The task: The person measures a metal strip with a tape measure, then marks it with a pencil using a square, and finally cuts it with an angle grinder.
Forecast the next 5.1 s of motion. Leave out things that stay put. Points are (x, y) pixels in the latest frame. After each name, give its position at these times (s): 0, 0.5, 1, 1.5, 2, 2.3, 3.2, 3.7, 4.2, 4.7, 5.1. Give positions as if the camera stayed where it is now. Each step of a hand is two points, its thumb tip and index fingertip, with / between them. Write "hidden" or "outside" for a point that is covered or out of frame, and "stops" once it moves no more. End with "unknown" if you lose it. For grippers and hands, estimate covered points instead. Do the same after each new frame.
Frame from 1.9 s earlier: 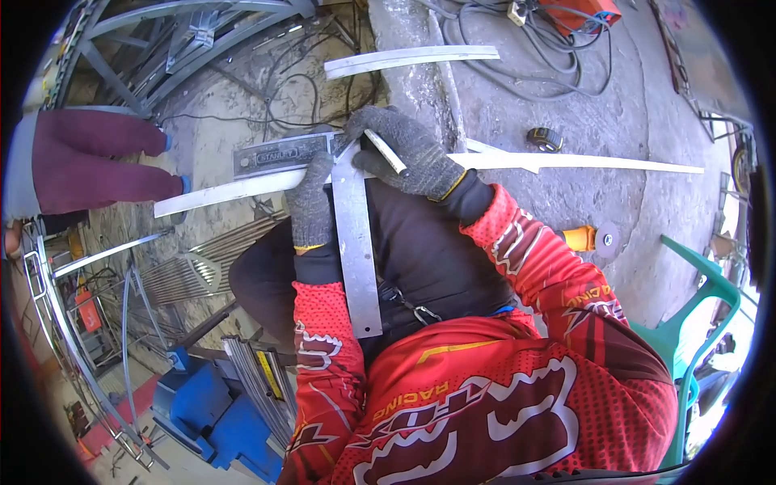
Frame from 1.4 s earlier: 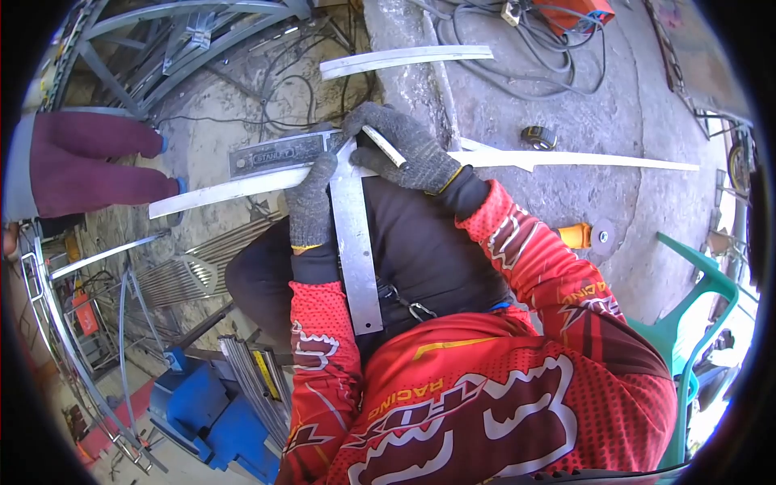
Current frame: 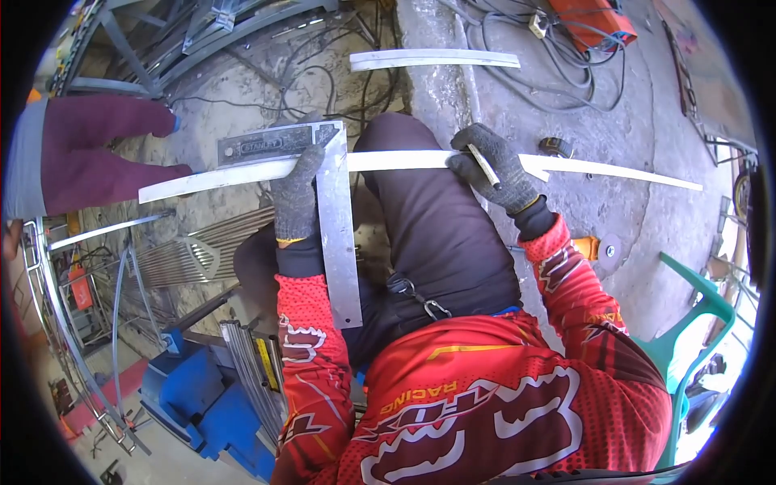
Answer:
long metal strip: (410, 159) (415, 158) (414, 157) (414, 158) (415, 158) (419, 158) (380, 160) (472, 158) stops
red and white marker pen: (484, 166) (483, 166) (484, 165) (483, 164) (483, 164) (484, 164) (415, 138) (368, 131) (367, 140) stops
right hand: (453, 162)/(460, 147) (454, 161)/(459, 147) (455, 161)/(460, 147) (455, 161)/(461, 146) (455, 160)/(461, 146) (453, 159)/(460, 146) (389, 135)/(390, 111) (349, 134)/(344, 109) (353, 139)/(341, 113) (353, 139)/(341, 116) (352, 145)/(340, 116)

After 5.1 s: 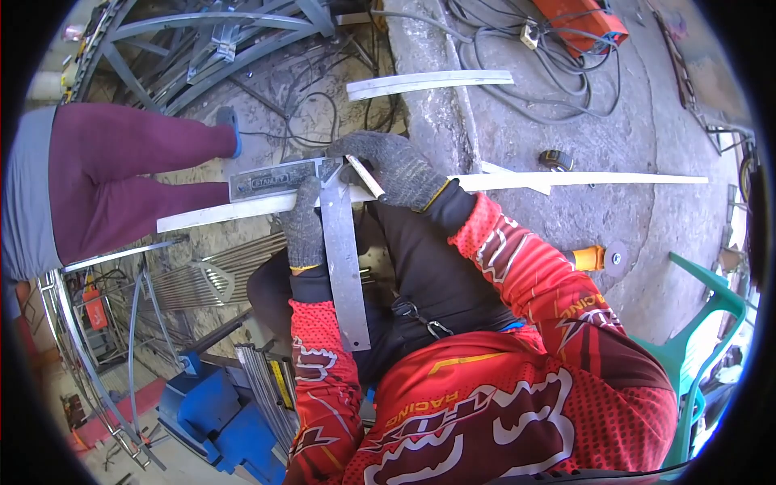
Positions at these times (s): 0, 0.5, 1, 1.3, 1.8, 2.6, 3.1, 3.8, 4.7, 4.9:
long metal strip: (464, 183) (464, 182) (464, 183) (464, 183) (465, 182) (464, 183) (456, 183) (457, 183) (446, 184) (446, 183)
red and white marker pen: (365, 176) (364, 177) (365, 176) (366, 177) (365, 179) (365, 178) (417, 188) (405, 189) (391, 202) (390, 204)
right hand: (349, 180)/(336, 152) (351, 176)/(336, 153) (349, 178)/(337, 156) (348, 178)/(336, 155) (348, 178)/(335, 155) (348, 180)/(336, 154) (378, 173)/(372, 169) (378, 193)/(386, 187) (370, 205)/(373, 196) (368, 206)/(370, 194)

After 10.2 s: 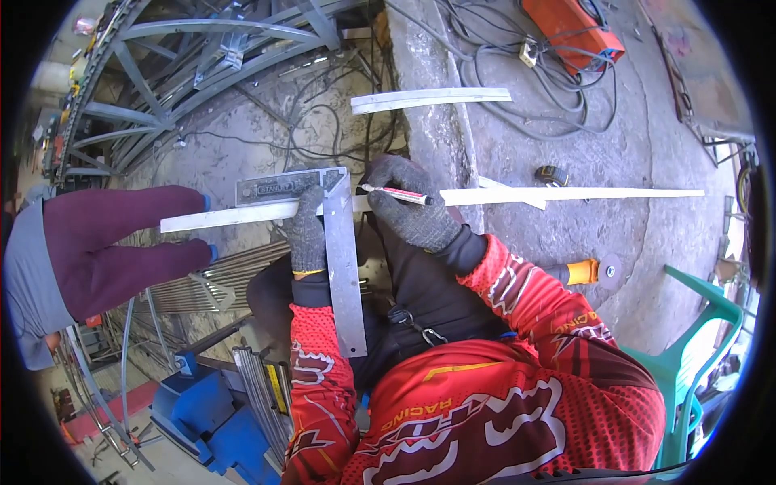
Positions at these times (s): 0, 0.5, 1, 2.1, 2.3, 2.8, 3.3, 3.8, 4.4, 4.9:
long metal strip: (450, 196) (455, 197) (449, 197) (442, 197) (443, 197) (457, 198) (472, 202) stops
metal try square: (338, 228) (340, 228) (341, 228) (356, 217) (357, 218) (357, 223) (269, 176) (513, 79) (553, 126) (551, 127)
red and white marker pen: (399, 194) (411, 184) (400, 191) (380, 180) (387, 183) (392, 194) (432, 239) (601, 162) hidden hidden
left hand: (315, 190)/(307, 174) (315, 191)/(306, 176) (315, 190)/(313, 181) (311, 191)/(322, 171) (309, 196)/(317, 175) (375, 261)/(373, 251) (347, 218)/(348, 206) (424, 254)/(426, 250) (361, 255)/(357, 237) (380, 241)/(368, 205)
right hand: (373, 195)/(378, 187) (384, 174)/(381, 164) (373, 184)/(375, 165) (359, 193)/(361, 150) (368, 191)/(364, 157) (382, 199)/(369, 165) (393, 256)/(404, 196) (581, 168)/(589, 136) (584, 165)/(590, 153) (544, 143)/(529, 133)

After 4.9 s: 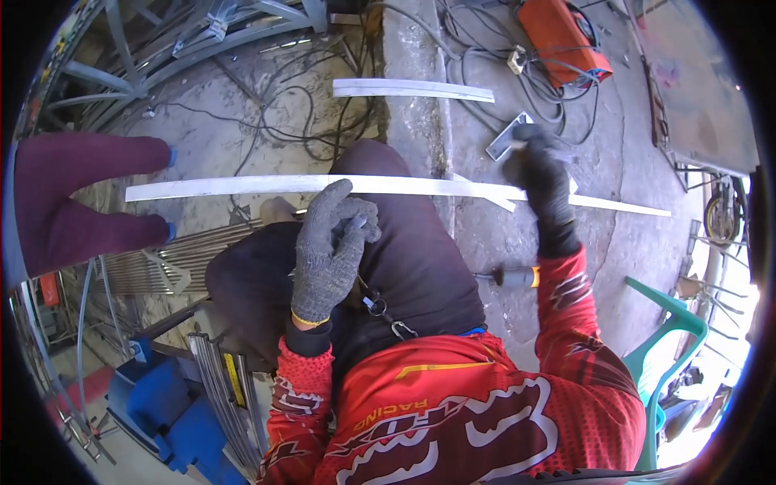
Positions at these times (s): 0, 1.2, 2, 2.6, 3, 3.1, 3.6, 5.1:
long metal strip: (394, 184) (394, 184) (442, 186) (489, 167) (511, 175) (498, 175) stops
red and white marker pen: hidden (431, 220) (522, 205) (520, 228) (513, 205) (507, 191) (420, 121) (406, 126)
orange angle grinder: (521, 278) (521, 278) (521, 278) (521, 278) (521, 278) (521, 278) (521, 278) (549, 209)
left hand: (358, 225)/(350, 186) (385, 252)/(384, 221) (280, 190)/(283, 167) (418, 155)/(418, 151) (445, 162)/(452, 147) (455, 172)/(461, 155) (408, 134)/(399, 131) (534, 275)/(529, 249)
right hand: (531, 144)/(517, 134) (395, 247)/(395, 239) (503, 213)/(496, 202) (502, 233)/(501, 222) (491, 207)/(489, 207) (485, 190)/(481, 196) (505, 212)/(507, 213) (544, 230)/(551, 190)

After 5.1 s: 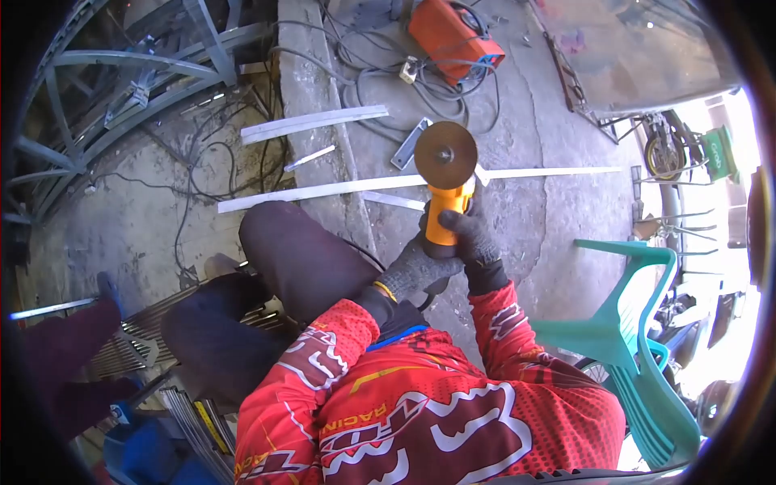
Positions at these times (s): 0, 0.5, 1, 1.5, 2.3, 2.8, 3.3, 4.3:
long metal strip: (400, 182) (400, 182) (400, 182) (391, 184) (417, 183) stops
orange angle grinder: (447, 194) (440, 196) (444, 191) (431, 232) (422, 231) (420, 230) (418, 231) hidden
left hand: (458, 261)/(448, 239) (455, 259)/(451, 255) (452, 255)/(440, 247) (262, 192)/(253, 193) (292, 196)/(283, 195) (295, 200)/(288, 197) stops
right hand: (444, 214)/(448, 177) (466, 191)/(443, 179) (440, 194)/(436, 176) (417, 232)/(436, 199) (408, 232)/(425, 199) stops

